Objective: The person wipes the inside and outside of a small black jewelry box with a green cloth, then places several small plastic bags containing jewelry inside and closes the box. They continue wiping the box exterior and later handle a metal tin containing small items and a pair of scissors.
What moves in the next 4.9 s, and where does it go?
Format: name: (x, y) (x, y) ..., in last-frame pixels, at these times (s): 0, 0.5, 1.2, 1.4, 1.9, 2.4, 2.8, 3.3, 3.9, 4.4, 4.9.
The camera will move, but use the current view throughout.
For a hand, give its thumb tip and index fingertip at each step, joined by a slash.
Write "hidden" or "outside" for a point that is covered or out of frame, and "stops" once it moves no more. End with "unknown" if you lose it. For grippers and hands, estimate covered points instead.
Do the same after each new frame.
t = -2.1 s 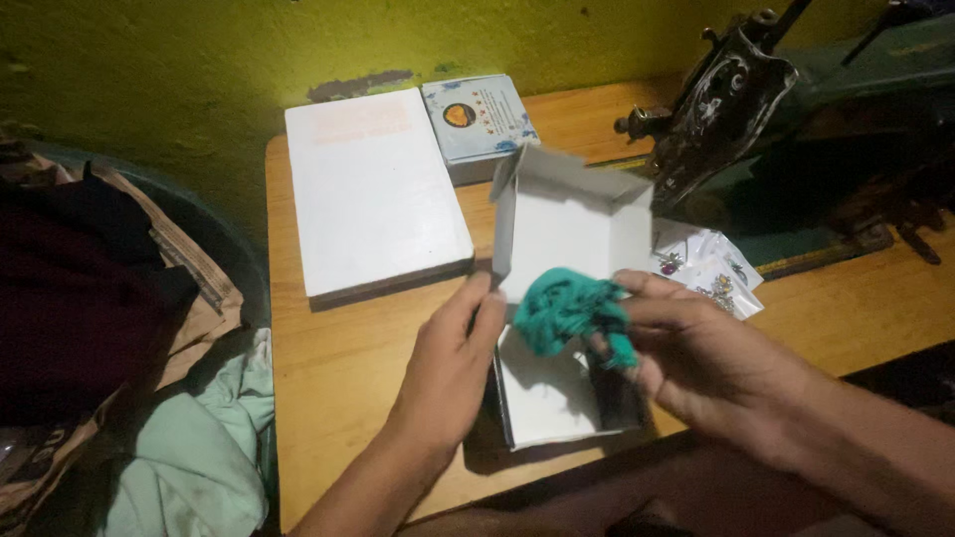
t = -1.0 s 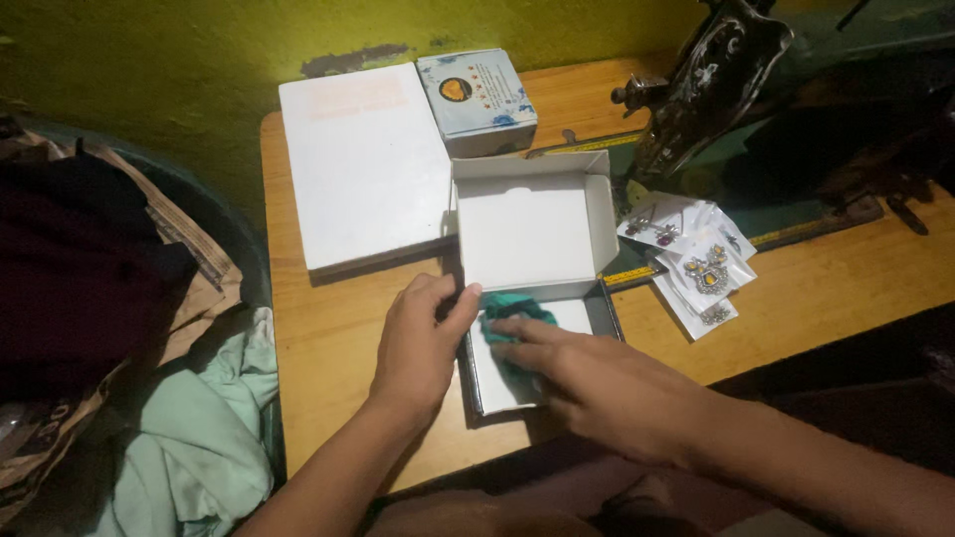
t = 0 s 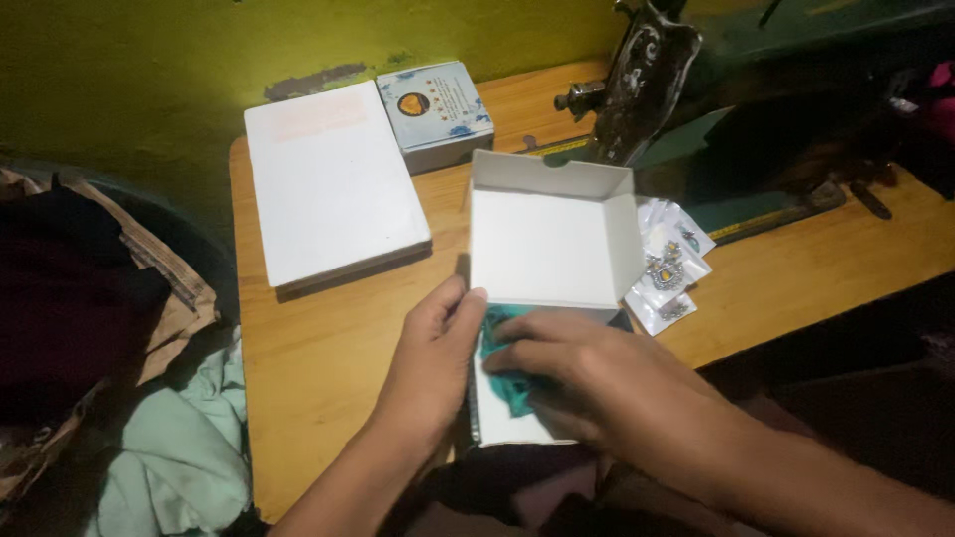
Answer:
small black cardboard box with white interior: (546, 309) (741, 317) (919, 286) (938, 291) (923, 289) (928, 298) (894, 306) (864, 333) (763, 357) (776, 362) (808, 357)
green cloth: (510, 362) (741, 389) (896, 339) (912, 341) (916, 332) (916, 338) (939, 420) (946, 444) (790, 225) (745, 280) (640, 170)
left hand: (481, 291)/(503, 308) (672, 290)/(675, 319) (842, 264)/(848, 301) (861, 253)/(862, 297) (848, 260)/(857, 303) (852, 263)/(858, 305) (814, 273)/(810, 317) (776, 300)/(785, 350) (667, 365)/(663, 344) (660, 363)/(672, 419) (707, 354)/(687, 404)
right hand: (551, 416)/(496, 367) (789, 431)/(730, 418) (951, 395)/(896, 363) outside/(923, 375) outside/(930, 366) outside/(922, 370) outside/(917, 385) outside/(945, 422) (838, 234)/(773, 184) (788, 332)/(727, 319) (668, 243)/(601, 183)

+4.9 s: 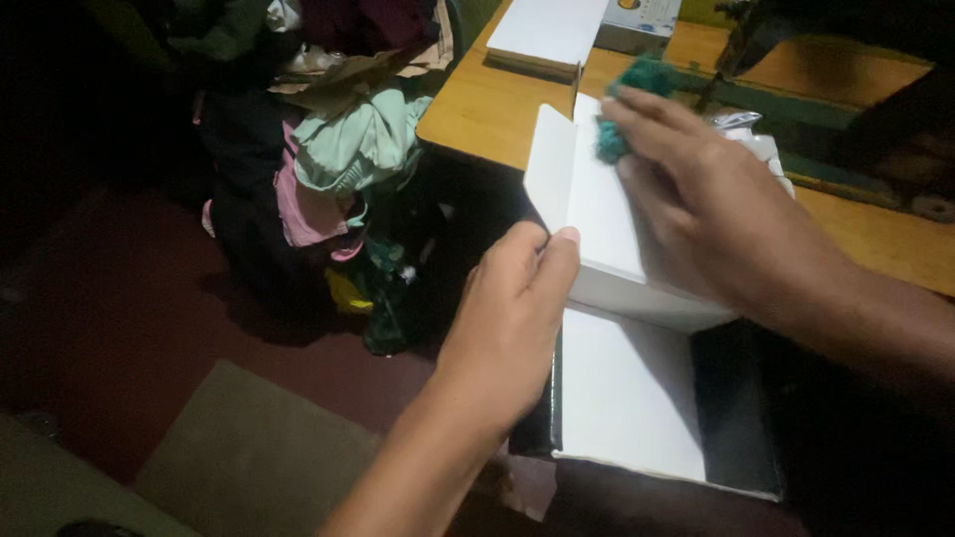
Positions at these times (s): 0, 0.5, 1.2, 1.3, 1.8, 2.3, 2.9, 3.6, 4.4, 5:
small black cardboard box with white interior: (649, 306) (607, 266) (686, 282) (689, 284) (665, 244) (579, 268) (548, 279) (554, 303) (525, 287) (522, 286)
green cloth: (633, 107) (634, 220) (577, 171) (598, 128) (594, 175) (539, 203) (580, 199) (581, 203) (557, 291) (586, 324)
left hand: (575, 236)/(550, 289) (527, 223)/(534, 273) (592, 222)/(625, 229) (602, 227)/(592, 275) (565, 199)/(603, 186) (523, 172)/(531, 226) (515, 186)/(523, 241) (536, 218)/(549, 260) (507, 221)/(510, 261) (494, 221)/(490, 256)
right hand: (619, 175)/(606, 108) (661, 296)/(610, 238) (595, 206)/(553, 143) (610, 158)/(578, 101) (639, 212)/(577, 162) (570, 266)/(526, 185) (577, 252)/(587, 174) (582, 235)/(600, 174) (562, 353)/(555, 275) (597, 358)/(597, 308)

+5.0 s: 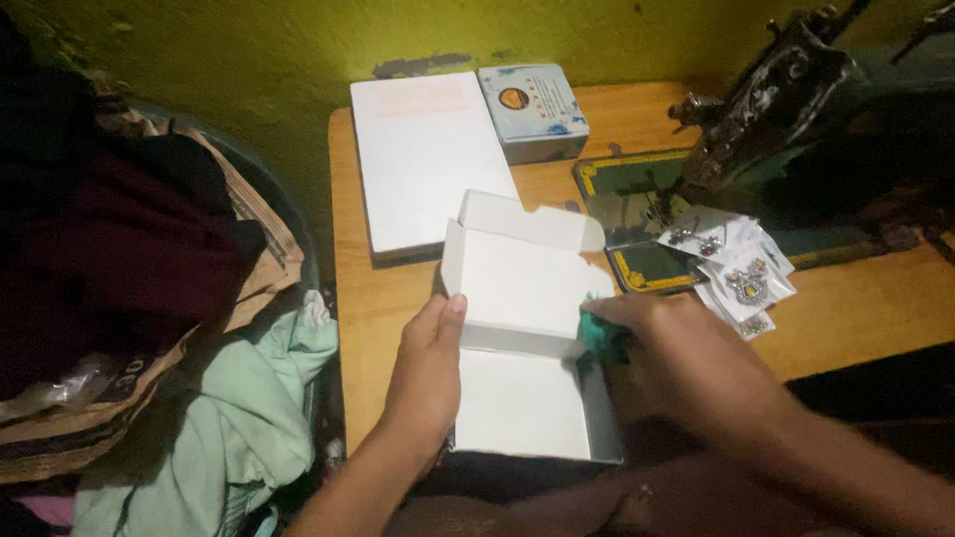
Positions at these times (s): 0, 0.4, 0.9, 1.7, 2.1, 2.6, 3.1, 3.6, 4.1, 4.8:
small black cardboard box with white interior: (525, 340) (564, 294) (592, 294) (569, 291) (573, 299) (570, 307) (574, 302) (568, 297) (567, 298) (569, 268)
green cloth: (601, 333) (585, 328) (543, 334) (562, 349) (538, 364) (529, 353) (534, 342) (560, 324) (548, 344) (582, 350)
left hand: (457, 301)/(472, 333) (494, 272)/(496, 271) (536, 269)/(536, 275) (514, 289)/(513, 296) (519, 295)/(514, 302) (520, 305)/(510, 311) (520, 299)/(512, 306) (510, 291)/(471, 269) (506, 301)/(469, 282) (506, 282)/(477, 287)
right hand: (638, 358)/(597, 311) (608, 343)/(576, 317) (564, 397)/(533, 375) (601, 380)/(560, 346) (566, 392)/(523, 364) (574, 386)/(527, 353) (582, 376)/(540, 338) (615, 359)/(576, 331) (578, 359)/(572, 334) (571, 314)/(567, 329)

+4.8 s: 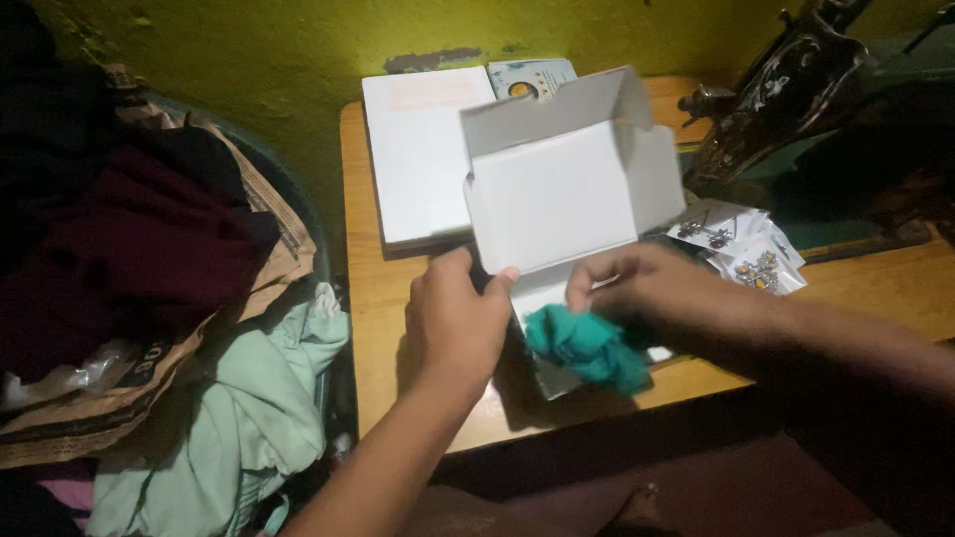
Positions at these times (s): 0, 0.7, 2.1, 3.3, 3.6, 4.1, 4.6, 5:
small black cardboard box with white interior: (575, 265) (586, 273) (577, 289) (634, 305) (601, 305) (686, 306) (698, 298) (698, 298)
green cloth: (585, 348) (572, 335) (575, 332) (793, 361) outside outside stops
plastic bag with purple bead earrings: (707, 228) (707, 228) (707, 228) (707, 228) (707, 228) (707, 228) (740, 261) (658, 325)
plastic bag with yellow and silver earrings: (758, 270) (758, 270) (758, 270) (758, 270) (758, 270) (758, 270) (758, 270) (732, 287)
left hand: (511, 277)/(481, 281) (519, 277)/(496, 281) (525, 292)/(519, 292) (548, 327)/(531, 329) (517, 320)/(503, 324) (559, 277)/(517, 239) (606, 251)/(586, 236) (636, 313)/(603, 289)
right hand: (575, 311)/(571, 326) (595, 319)/(566, 324) (616, 342)/(598, 318) (688, 356)/(646, 336) (830, 235)/(813, 205) (716, 242)/(726, 250) (738, 247)/(739, 244) (678, 301)/(645, 281)

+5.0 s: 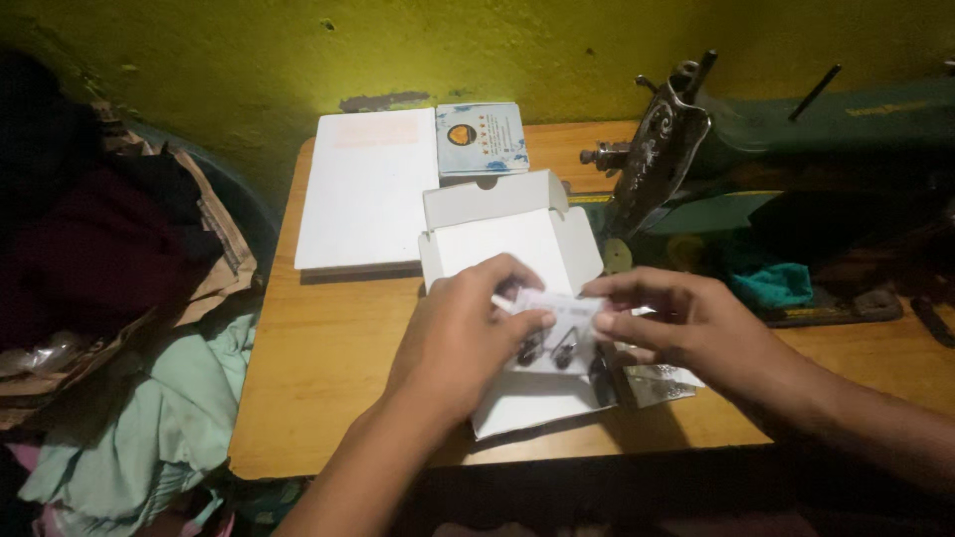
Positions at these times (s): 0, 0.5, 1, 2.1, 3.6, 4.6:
plastic bag with purple bead earrings: (552, 334) (533, 365) (543, 362) (517, 380) stops
plastic bag with yellow and silver earrings: (676, 335) (668, 334) (694, 317) (600, 339) (560, 334) (550, 358)
plastic bag with pinkish silver earrings: (661, 383) (661, 383) (661, 383) (661, 383) (661, 383) (686, 382)
left hand: (549, 323)/(532, 299) (512, 352)/(520, 327) (537, 368)/(526, 330) (592, 313)/(596, 295) (553, 327)/(536, 312) (515, 278)/(511, 274)
right hand: (606, 320)/(589, 300) (683, 341)/(710, 310) (716, 316)/(729, 289) (642, 329)/(629, 327) (580, 326)/(579, 304) (685, 371)/(655, 320)

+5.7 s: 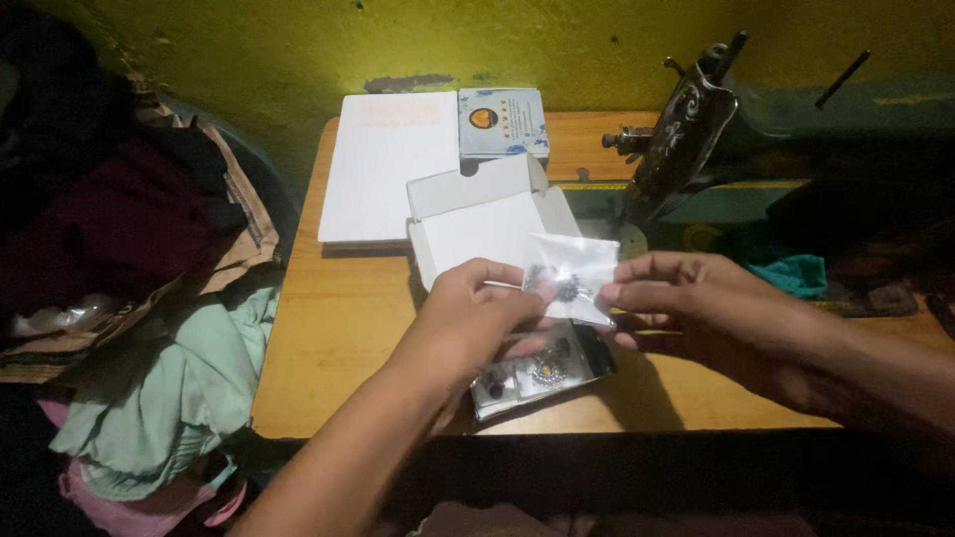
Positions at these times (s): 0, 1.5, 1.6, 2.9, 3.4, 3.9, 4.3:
small black cardboard box with white interior: (507, 294) (507, 294) (507, 294) (507, 294) (507, 294) (507, 294) (553, 277)
plastic bag with pinkish silver earrings: (569, 280) (525, 378) (523, 381) hidden (525, 378) stops
plastic bag with teal earrings: hidden (697, 294) (688, 293) (571, 351) (569, 356) stops
left hand: (547, 296)/(533, 293) (520, 366)/(536, 346) (521, 351)/(535, 332) (538, 338)/(516, 318) (528, 338)/(504, 344) (420, 322)/(410, 296) (469, 282)/(478, 259)
right hand: (611, 291)/(612, 300) (704, 305)/(688, 232) (707, 309)/(692, 254) (592, 318)/(590, 308) (613, 347)/(582, 313) (601, 302)/(610, 267) (623, 301)/(608, 265)

